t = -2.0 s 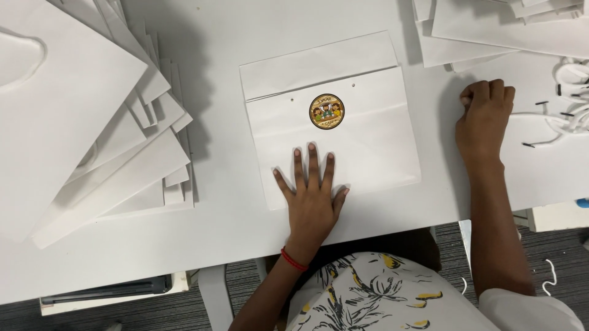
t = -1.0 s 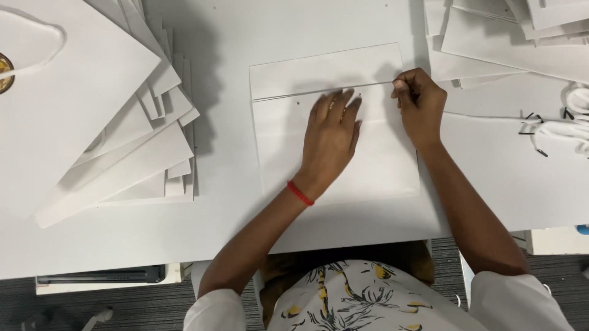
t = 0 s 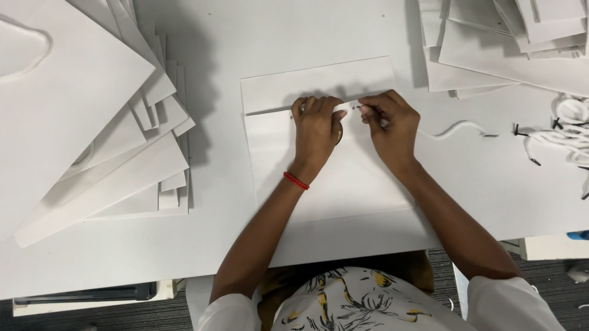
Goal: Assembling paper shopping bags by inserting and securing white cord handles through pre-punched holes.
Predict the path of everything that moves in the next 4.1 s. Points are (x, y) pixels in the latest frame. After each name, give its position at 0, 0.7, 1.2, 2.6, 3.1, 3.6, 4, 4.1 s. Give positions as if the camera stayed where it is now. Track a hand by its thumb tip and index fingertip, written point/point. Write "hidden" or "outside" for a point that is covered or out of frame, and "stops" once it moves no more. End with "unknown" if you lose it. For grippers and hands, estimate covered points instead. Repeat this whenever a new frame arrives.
white cord handle with black tips: (431, 137) (429, 141) (429, 141) (424, 144) (426, 143) (425, 145) (421, 138) (418, 138)
left hand: (341, 110)/(339, 104) (341, 108)/(337, 105) (341, 109)/(338, 104) (358, 114)/(344, 119) (357, 114)/(345, 118) (355, 115)/(344, 116) (338, 103)/(335, 110) (337, 102)/(334, 109)
right hand: (364, 104)/(365, 103) (368, 110)/(363, 105) (364, 114)/(365, 111) (365, 111)/(357, 110) (357, 115)/(353, 110) (366, 109)/(363, 101) (354, 121)/(362, 118) (352, 122)/(360, 121)

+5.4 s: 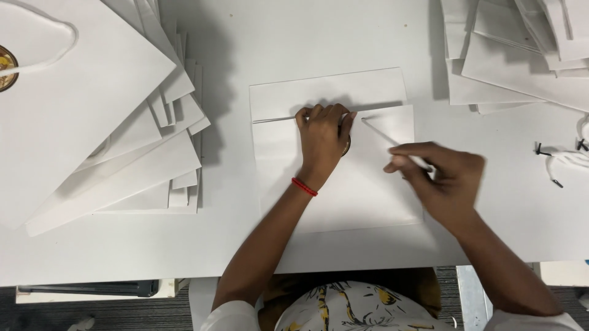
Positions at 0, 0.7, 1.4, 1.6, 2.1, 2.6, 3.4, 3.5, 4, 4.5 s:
white paper bag with round logo: (336, 153) (335, 151) (350, 161) (350, 155) stops
white cord handle with black tips: (414, 158) (478, 129) (379, 100) (383, 93) (389, 133) stops
left hand: (353, 111)/(346, 119) (354, 110)/(344, 118) (332, 101)/(326, 100) (300, 92)/(295, 92) (295, 94)/(291, 92) (296, 95)/(294, 91) (296, 96)/(293, 91) (296, 95)/(293, 91) (325, 125)/(311, 119) (321, 124)/(314, 114)
right hand: (401, 154)/(398, 151) (584, 153)/(558, 153) (385, 103)/(382, 110) (387, 93)/(384, 102) (320, 118)/(316, 113) (323, 124)/(316, 121) (324, 124)/(317, 122) (323, 125)/(317, 123) (320, 123)/(326, 119) (325, 125)/(325, 118)

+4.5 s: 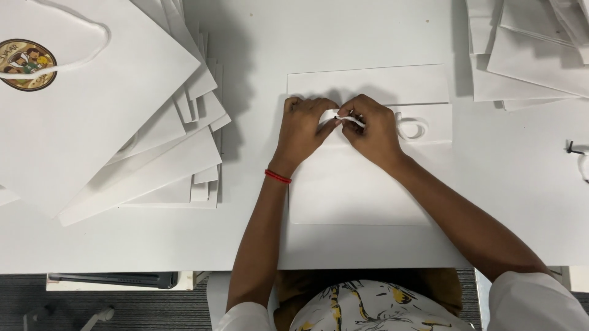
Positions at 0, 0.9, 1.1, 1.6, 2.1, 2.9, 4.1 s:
white cord handle with black tips: (411, 131) (420, 127) (420, 128) (418, 127) (414, 129) (416, 134) (347, 183)
left hand: (341, 120)/(335, 110) (340, 113)/(338, 117) (339, 114)/(338, 118) (334, 115)/(341, 112) (336, 114)/(340, 115) (339, 114)/(338, 117) (327, 107)/(328, 108)
right hand: (345, 122)/(345, 114) (349, 116)/(343, 112) (347, 113)/(343, 106) (346, 110)/(345, 106) (347, 107)/(352, 100) (354, 101)/(360, 100) (324, 209)/(325, 208)

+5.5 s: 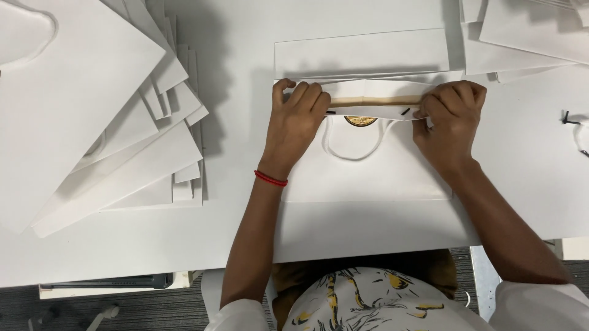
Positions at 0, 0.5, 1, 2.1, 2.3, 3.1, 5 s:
white paper bag with round logo: (366, 129) (367, 129) (370, 122) (376, 122) (369, 128) (375, 137) (366, 144)
left hand: (330, 109)/(322, 106) (314, 111)/(319, 107) (328, 109)/(313, 88) (318, 120)/(308, 111) (305, 121)/(302, 114) (284, 134)/(293, 96) (398, 160)/(401, 125)
right hand: (419, 108)/(422, 118) (419, 108)/(422, 117) (421, 98)/(439, 96) (457, 96)/(462, 59) (447, 100)/(447, 68) (435, 86)/(466, 73) unknown

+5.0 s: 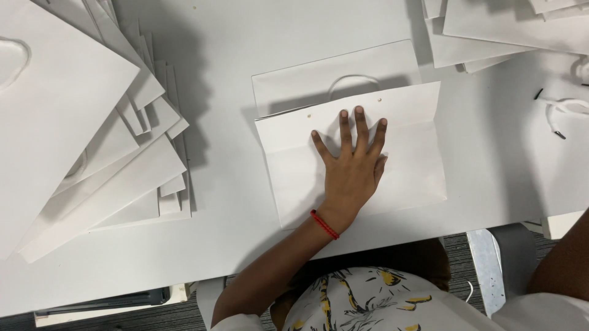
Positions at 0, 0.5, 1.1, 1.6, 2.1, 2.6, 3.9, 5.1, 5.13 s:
white paper bag with round logo: (352, 143) (352, 143) (352, 143) (347, 138) stops
white cord handle with black tips: hidden hidden (434, 134) (408, 159) (406, 158) (397, 160) (416, 154) (409, 148) (409, 148)
left hand: (385, 155)/(384, 121) (386, 156)/(386, 121) (385, 155)/(385, 121) (365, 118)/(359, 92) (368, 113)/(355, 97) (357, 94)/(353, 93) (361, 96)/(353, 102) (361, 102)/(353, 110) (361, 102)/(354, 109)

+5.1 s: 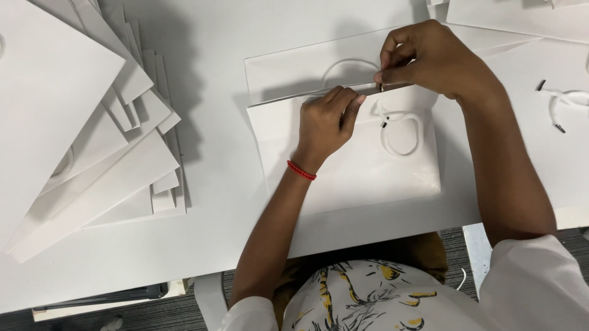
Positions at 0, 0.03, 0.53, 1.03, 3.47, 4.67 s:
white paper bag with round logo: (345, 129) (345, 129) (346, 128) (334, 123) (335, 123) (360, 124)
white cord handle with black tips: (411, 143) (411, 143) (409, 152) (367, 109) (479, 109) (374, 107)
left hand: (362, 95)/(354, 103) (361, 95)/(354, 103) (359, 91)/(353, 95) (342, 83)/(339, 88) (340, 77)/(335, 82) (299, 96)/(295, 103)
right hand: (378, 83)/(385, 74) (379, 82)/(386, 74) (392, 115)/(398, 108) (358, 119)/(367, 106) (545, 45)/(541, 57) (359, 88)/(357, 93)

